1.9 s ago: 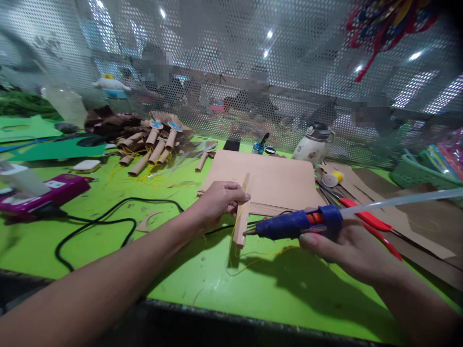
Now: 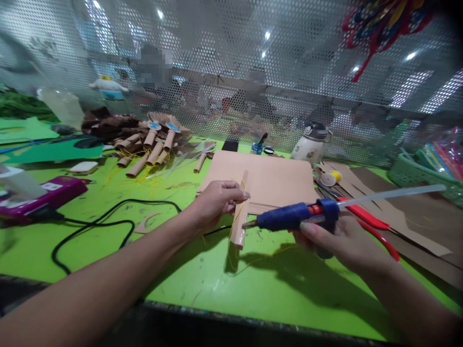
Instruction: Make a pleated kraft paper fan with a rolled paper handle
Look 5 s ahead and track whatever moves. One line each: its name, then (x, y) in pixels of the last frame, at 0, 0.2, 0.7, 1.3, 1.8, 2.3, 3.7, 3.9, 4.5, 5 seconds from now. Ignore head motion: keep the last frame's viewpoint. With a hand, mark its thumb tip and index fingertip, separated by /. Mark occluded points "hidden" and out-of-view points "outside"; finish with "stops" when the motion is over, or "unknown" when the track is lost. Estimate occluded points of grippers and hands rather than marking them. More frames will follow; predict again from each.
pleated kraft paper with yellow string: (241, 209) (242, 209) (241, 209) (244, 209) (242, 208) (234, 195) (235, 186) (222, 170) stops
blue hot glue gun: (302, 216) (301, 209) (299, 225) (303, 208) (302, 215) (302, 232) (283, 186) stops
left hand: (252, 199)/(243, 200) (254, 199)/(245, 200) (252, 196)/(237, 202) (257, 197)/(249, 198) (253, 193)/(237, 199) (246, 185)/(237, 186) (238, 173)/(234, 178) (223, 161)/(221, 162) (224, 162)/(221, 163) (227, 164)/(223, 167)
right hand: (298, 225)/(305, 244) (297, 218)/(303, 241) (295, 237)/(302, 249) (296, 216)/(298, 236) (298, 227)/(297, 243) (303, 244)/(299, 249) (272, 207)/(266, 203) (262, 216)/(253, 213) (251, 212)/(241, 221) (254, 220)/(244, 232)

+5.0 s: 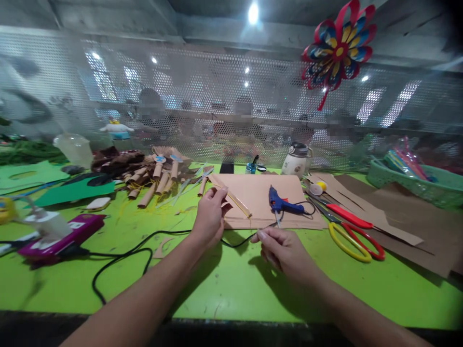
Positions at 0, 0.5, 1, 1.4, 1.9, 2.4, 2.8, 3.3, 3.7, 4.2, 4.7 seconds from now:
left hand: (231, 188)/(227, 191) (231, 188)/(227, 191) (236, 190)/(232, 190) (235, 195)/(232, 195) (236, 195)/(233, 193) (236, 192)/(233, 191) (238, 192)/(235, 192) (254, 204)/(247, 197) (250, 198)/(247, 199) (249, 197)/(244, 200) (245, 194)/(240, 199)
right hand: (258, 232)/(251, 244) (272, 234)/(269, 219) (249, 214)/(248, 219) (256, 211)/(256, 217) (256, 210)/(260, 215) (253, 210)/(251, 208) (256, 210)/(252, 209) (256, 208)/(252, 209) (255, 210)/(253, 213) (251, 212)/(251, 219) (251, 215)/(253, 226)

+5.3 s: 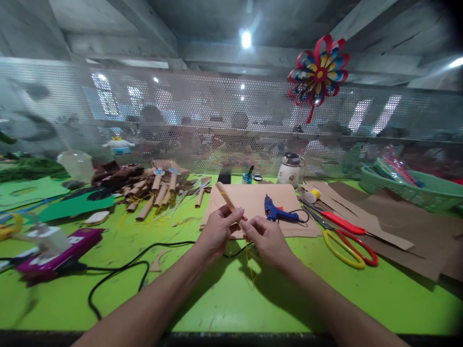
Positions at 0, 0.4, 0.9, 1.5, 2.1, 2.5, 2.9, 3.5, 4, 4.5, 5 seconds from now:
pleated kraft paper with yellow string: (231, 206) (233, 208) (238, 203) (244, 214) (252, 229) (255, 232) (258, 232) (241, 212) (243, 214) (248, 219) (248, 222)
blue hot glue gun: (273, 210) (273, 210) (273, 210) (273, 210) (273, 210) (273, 210) (273, 210) (267, 207) (273, 208) (272, 206) (300, 193)
left hand: (245, 209)/(242, 212) (243, 205)/(243, 210) (246, 208)/(248, 206) (249, 213)/(252, 216) (261, 230)/(259, 235) (262, 230)/(266, 236) (263, 229)/(268, 236) (245, 209)/(251, 209) (246, 214)/(252, 215) (250, 216)/(258, 220) (251, 218)/(258, 224)
right hand: (242, 222)/(246, 237) (241, 226)/(249, 242) (243, 225)/(250, 240) (260, 208)/(258, 214) (253, 196)/(253, 202) (258, 176)/(262, 184) (242, 198)/(241, 200) (274, 210)/(277, 220) (283, 215)/(281, 210) (273, 212)/(275, 208) (307, 214)/(292, 222)

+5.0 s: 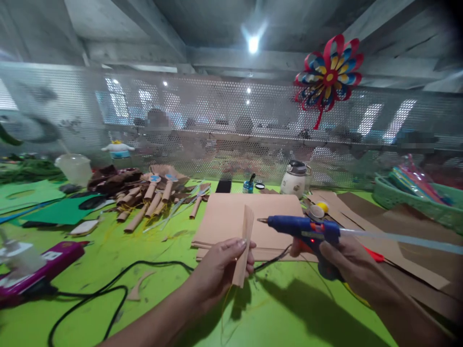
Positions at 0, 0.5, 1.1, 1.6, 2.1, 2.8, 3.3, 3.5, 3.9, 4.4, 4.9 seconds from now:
pleated kraft paper with yellow string: (244, 246) (245, 250) (246, 252) (246, 254) (246, 256) (246, 259) (245, 260) (246, 260) (245, 259) (240, 248) (242, 238)
blue hot glue gun: (307, 231) (292, 232) (293, 236) (291, 230) (289, 226) (291, 223) (293, 223) (293, 224) (293, 223) (302, 210) (298, 208)
left hand: (248, 242)/(256, 248) (249, 246)/(256, 253) (250, 247)/(258, 252) (251, 247)/(258, 253) (250, 247)/(259, 254) (251, 251)/(259, 259) (252, 251)/(260, 258) (252, 251)/(259, 259) (252, 250)/(259, 257) (248, 242)/(252, 246) (250, 242)/(251, 247)
right hand: (315, 245)/(296, 250) (309, 265)/(296, 269) (307, 268)/(300, 270) (304, 260)/(299, 266) (302, 255)/(303, 269) (302, 251)/(303, 265) (303, 247)/(308, 265) (303, 250)/(306, 266) (305, 251)/(302, 264) (312, 232)/(293, 244) (303, 229)/(288, 237)

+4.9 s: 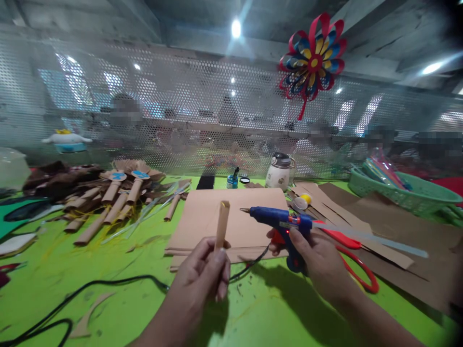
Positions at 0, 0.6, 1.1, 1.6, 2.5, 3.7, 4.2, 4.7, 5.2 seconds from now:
pleated kraft paper with yellow string: (220, 246) (244, 272) (233, 265) (225, 258) (231, 266) (227, 253) (218, 248) (218, 250) (221, 252)
blue hot glue gun: (284, 221) (249, 233) (243, 230) (237, 229) (240, 235) (286, 211) (281, 213) (300, 202) (304, 214)
left hand: (229, 250)/(231, 253) (258, 287)/(256, 277) (254, 281)/(249, 273) (244, 272)/(240, 274) (254, 283)/(247, 267) (250, 269)/(235, 275) (220, 237)/(237, 259) (220, 241)/(233, 248) (223, 244)/(229, 257)
right hand: (288, 230)/(273, 237) (259, 249)/(230, 242) (257, 260)/(241, 244) (286, 250)/(273, 244) (290, 250)/(287, 218) (283, 222)/(270, 224) (280, 220)/(273, 224) (301, 212)/(286, 212) (303, 231)/(284, 227)

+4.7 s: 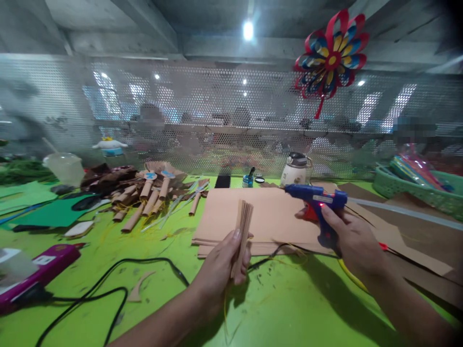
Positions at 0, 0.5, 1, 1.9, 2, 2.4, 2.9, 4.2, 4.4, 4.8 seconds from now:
pleated kraft paper with yellow string: (241, 239) (244, 241) (246, 246) stops
blue hot glue gun: (318, 199) (323, 209) (300, 225) (300, 224) (300, 224) (299, 225) (299, 225) (298, 223) (300, 223) (294, 227)
left hand: (243, 231)/(254, 239) (245, 233)/(251, 246) (248, 237)/(254, 249) (251, 241)/(255, 253) (251, 240)/(255, 253) (251, 240)/(253, 253) stops
right hand: (320, 207)/(304, 209) (322, 225)/(303, 222) (305, 241)/(295, 248) (305, 242)/(299, 246) (304, 243)/(299, 246) (303, 243)/(303, 253) (304, 243)/(302, 249) (302, 240)/(302, 243) (303, 242)/(303, 249) (299, 242)/(294, 240)

